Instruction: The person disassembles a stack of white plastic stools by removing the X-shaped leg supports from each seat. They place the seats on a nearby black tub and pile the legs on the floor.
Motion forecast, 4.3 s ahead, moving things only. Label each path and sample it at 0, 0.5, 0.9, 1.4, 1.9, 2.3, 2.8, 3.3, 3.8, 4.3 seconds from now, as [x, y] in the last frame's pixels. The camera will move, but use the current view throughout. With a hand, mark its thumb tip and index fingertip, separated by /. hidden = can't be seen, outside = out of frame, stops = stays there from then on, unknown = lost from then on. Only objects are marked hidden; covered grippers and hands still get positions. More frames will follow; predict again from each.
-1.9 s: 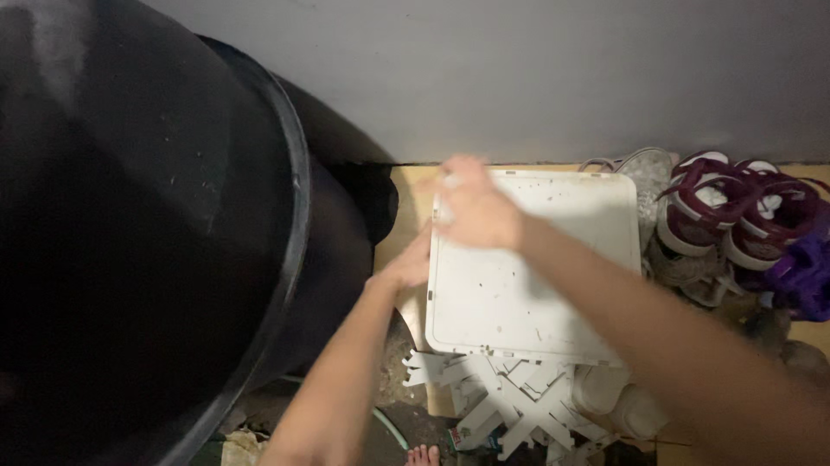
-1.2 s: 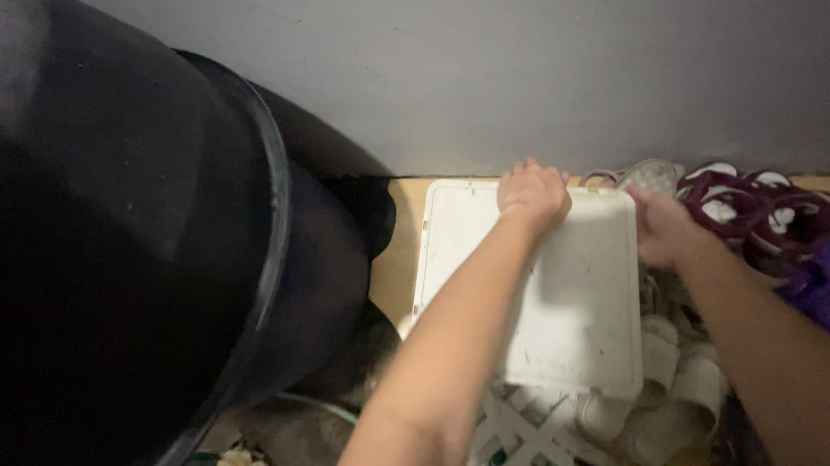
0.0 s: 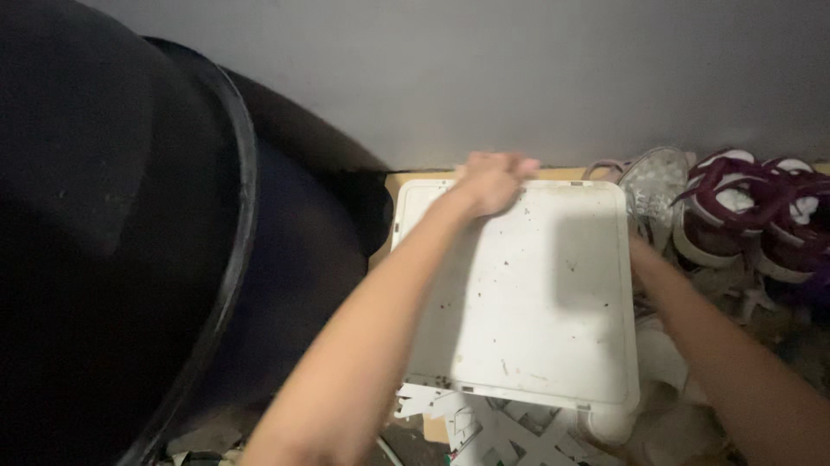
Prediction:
white square stool seat: [515, 287] [523, 309] [522, 304] [616, 266] [677, 273] [657, 266] [668, 295] [723, 311] [710, 314] [667, 302]
white X-shaped leg support: hidden hidden hidden [420, 298] [397, 287] stops
white X-shaped leg support: hidden hidden hidden [513, 199] [513, 199] [529, 188] [495, 197] [499, 193] [493, 199] hidden
left hand: [531, 163]/[517, 173] [418, 184]/[436, 203] [437, 252]/[432, 230] [454, 243]/[433, 236] [408, 190]/[418, 193] [540, 191]/[544, 172] [549, 167]/[551, 167] [550, 190]/[549, 184] [546, 169]/[542, 167] outside/[549, 339]
right hand: [592, 210]/[581, 222] [430, 193]/[446, 190] [403, 188]/[424, 190] [521, 84]/[527, 108] [597, 52]/[619, 92] [613, 53]/[645, 91] [540, 135]/[572, 152] [625, 157]/[661, 171] [635, 133]/[674, 153] outside

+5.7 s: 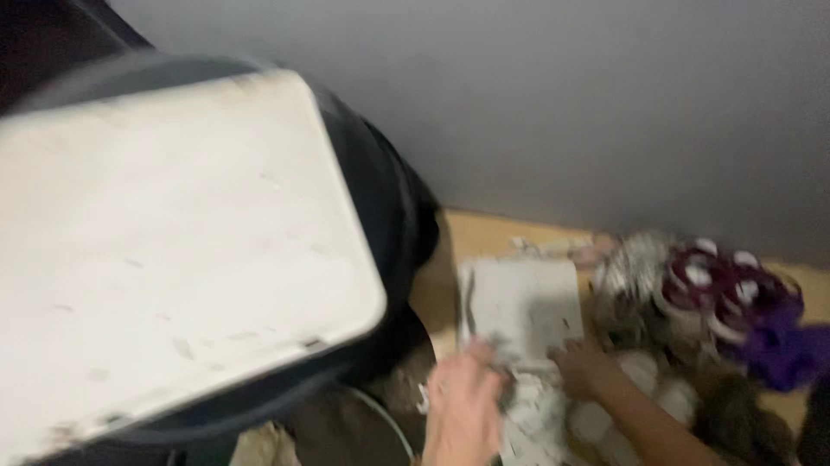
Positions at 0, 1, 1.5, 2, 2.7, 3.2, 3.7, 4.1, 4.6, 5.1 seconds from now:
white seat with dark specks: [521, 315] [521, 315] [521, 315] [521, 315] [521, 315] [521, 315] [521, 315] [521, 315] [534, 322] [556, 311]
white X-shaped leg support: [525, 369] [499, 425] hidden hidden hidden hidden hidden hidden hidden hidden
white X-shaped leg support: [463, 304] [463, 304] [475, 309] [492, 269] hidden hidden hidden hidden hidden hidden
white X-shaped leg support: [551, 247] [551, 247] [551, 247] [551, 247] [557, 260] [558, 264] [639, 265] [609, 425] [592, 436] [582, 403]
left hand: [485, 407]/[491, 383] [470, 381]/[453, 385] [464, 368]/[448, 360] [457, 366]/[448, 358] [503, 316]/[494, 273] [500, 304]/[491, 268] [508, 314]/[492, 267] [504, 312]/[483, 303] [463, 373]/[452, 330] [483, 338]/[489, 309]
right hand: [568, 377]/[553, 361] [587, 372]/[584, 376] [463, 319]/[466, 332] [471, 294]/[472, 300] [565, 261]/[574, 262] [565, 265]/[565, 266] [639, 291]/[641, 288] [626, 376]/[631, 378] [572, 432]/[577, 436] [586, 418]/[602, 417]

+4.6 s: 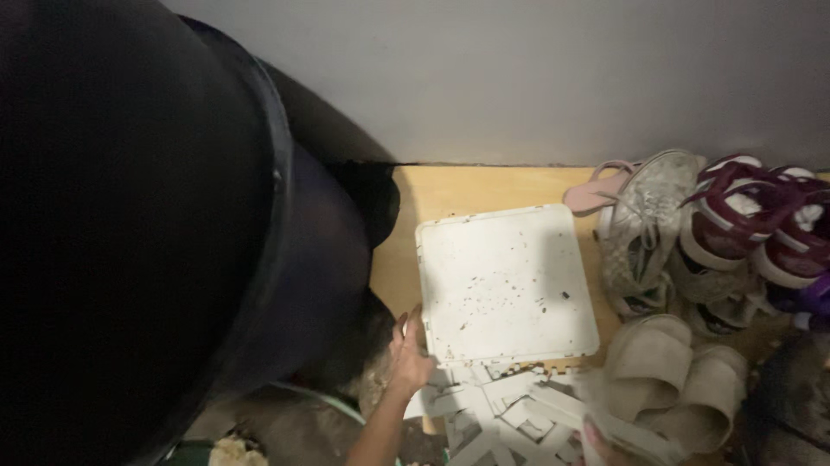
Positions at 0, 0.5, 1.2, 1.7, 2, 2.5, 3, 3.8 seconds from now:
white seat with dark specks: [506, 285] [522, 268] [494, 264] [480, 252] [475, 252] [476, 250] [489, 257] [472, 253]
white seat with dirty underside: hidden hidden [384, 313] [379, 329] [378, 329] [392, 355] [376, 348] [421, 384]
white X-shaped leg support: [599, 421] [571, 386] hidden hidden hidden hidden hidden hidden
white X-shaped leg support: hidden hidden [416, 270] [418, 281] [415, 286] [446, 316] [461, 349] [410, 282]
white X-shaped leg support: hidden hidden [398, 240] [377, 245] [373, 242] [376, 261] [398, 236] hidden
left hand: [429, 361]/[411, 310] [438, 318]/[440, 279] [479, 299]/[475, 268] [483, 285]/[476, 261] [479, 289]/[479, 259] [448, 237]/[454, 245] [488, 294]/[498, 292] [438, 288]/[388, 247]
right hand: [577, 413]/[587, 416] [586, 401]/[609, 395] [494, 300]/[509, 283] [526, 290]/[522, 284] [527, 285]/[525, 283] [534, 303]/[532, 277] [488, 240]/[481, 208] [528, 283]/[514, 255]

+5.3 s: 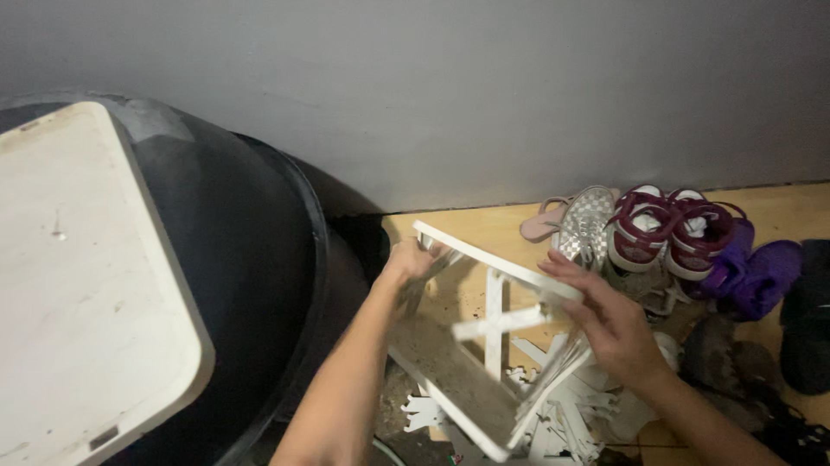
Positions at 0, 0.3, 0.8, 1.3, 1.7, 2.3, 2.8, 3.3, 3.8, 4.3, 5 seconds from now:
white seat with dark specks: [499, 265] [508, 270] [473, 294] [499, 303] [466, 285] [517, 337] [521, 366] [480, 398] stops
white seat with dirty underside: [447, 382] [469, 372] [441, 387] [446, 396] [413, 357] [400, 366] [384, 373] [411, 359] [414, 344] [422, 332] [390, 335]
white X-shaped leg support: [421, 265] [437, 294] [418, 325] [427, 317] [440, 315] [470, 367] [449, 382] [476, 371] [473, 376] [460, 398] [509, 385]
white X-shaped leg support: hidden hidden hidden hidden [408, 276] [418, 272] [415, 304] [446, 298] [474, 304] [498, 291] [457, 265]
white X-shaped leg support: [495, 324] hidden hidden hidden [491, 336] hidden hidden hidden hidden hidden [443, 350]
left hand: [440, 249]/[427, 250] [444, 266]/[440, 260] [449, 283]/[447, 270] [461, 309]/[461, 284] [479, 319]/[427, 281] [491, 378]/[479, 336] [479, 411]/[449, 338] [482, 400]/[446, 317] [427, 382]/[392, 379] [418, 370]/[406, 378] [382, 373]/[362, 359]
right hand: [563, 300]/[549, 273] [521, 293]/[521, 253] [484, 251]/[491, 254] [509, 244]/[517, 250] [527, 268]/[524, 259] [514, 248]/[522, 252] [554, 296]/[561, 285] [484, 353]/[492, 381] [481, 383]/[488, 406] [470, 398]/[466, 433] [525, 404]/[529, 420]

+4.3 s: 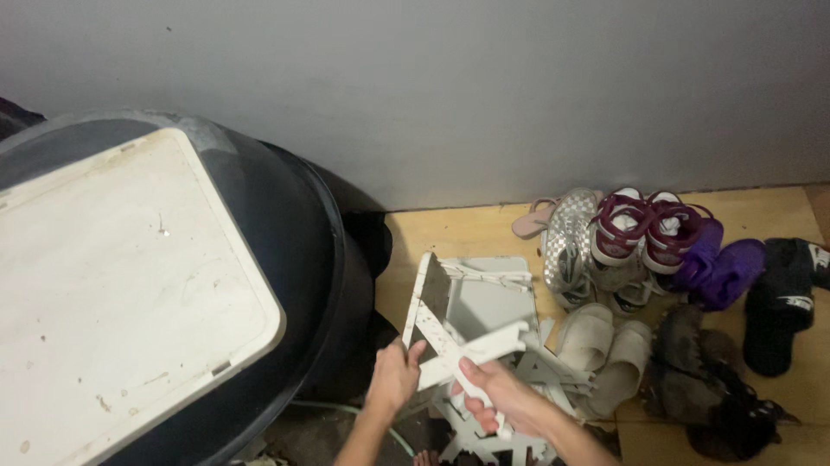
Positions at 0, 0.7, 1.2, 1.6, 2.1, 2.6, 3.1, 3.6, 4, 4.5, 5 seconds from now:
white seat with dirty underside: [423, 311] [391, 323] [423, 362] [436, 361] [499, 331] [491, 332] [433, 281] [475, 295] [475, 307] [507, 277] [474, 300]
white X-shaped leg support: [456, 360] [496, 355] [503, 407] hidden hidden hidden hidden hidden hidden hidden hidden
white X-shaped leg support: [486, 274] [450, 260] [517, 280] [497, 306] [570, 287] [554, 287] [483, 241] [524, 265] [537, 272] [509, 301] [482, 331]
white X-shaped leg support: hidden [439, 335] [474, 368] [513, 405] [512, 342] [496, 368] [546, 288] [533, 310] [540, 310] [524, 332] [504, 354]
left hand: [420, 340]/[410, 350] [385, 355]/[367, 345] [391, 363]/[393, 363] [401, 368]/[405, 362] [401, 297]/[400, 299] [468, 292]/[461, 286] [419, 252]/[411, 254] [434, 287]/[440, 281] [451, 306]/[443, 301] [455, 269]/[446, 274] [452, 297]/[438, 291]
right hand: [465, 358]/[462, 389] [510, 369]/[513, 383] [534, 319]/[542, 278] [511, 329]/[517, 323] [542, 336]/[542, 331] [508, 334]/[506, 328] [576, 276]/[583, 287] [544, 311]/[565, 285] [531, 318]/[564, 294] [560, 321]/[551, 313] [535, 340]/[531, 333]

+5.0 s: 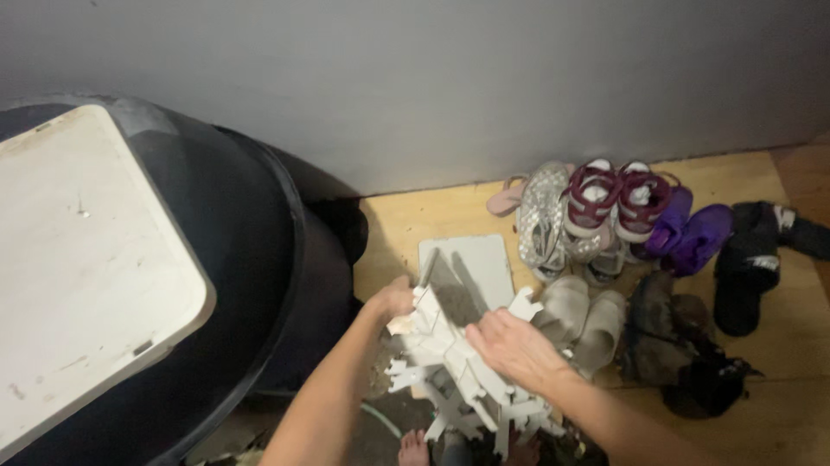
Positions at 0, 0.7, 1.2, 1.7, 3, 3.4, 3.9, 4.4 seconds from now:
white seat with dark specks: [469, 274] [469, 274] [469, 274] [469, 274] [333, 234] [4, 359] [29, 330] outside
white seat with dirty underside: [444, 295] [436, 249] [442, 282] [455, 282] [202, 169] outside outside [48, 309]
white X-shaped leg support: [441, 330] [558, 297] [544, 299] [537, 319] [511, 168] [130, 180] [23, 267] outside
white X-shaped leg support: [467, 352] [583, 321] [557, 323] [545, 338] [514, 195] [209, 213] [138, 268] [63, 282]
left hand: [420, 294]/[408, 287] [397, 262]/[394, 271] [464, 315]/[459, 282] [491, 314]/[476, 285] [230, 285]/[178, 217] outside outside outside
right hand: [496, 337]/[492, 330] [563, 341]/[603, 307] [534, 337]/[567, 316] [526, 342]/[553, 334] [478, 205]/[483, 209] [143, 289]/[181, 235] [113, 128]/[213, 130] [91, 233]/[155, 241]

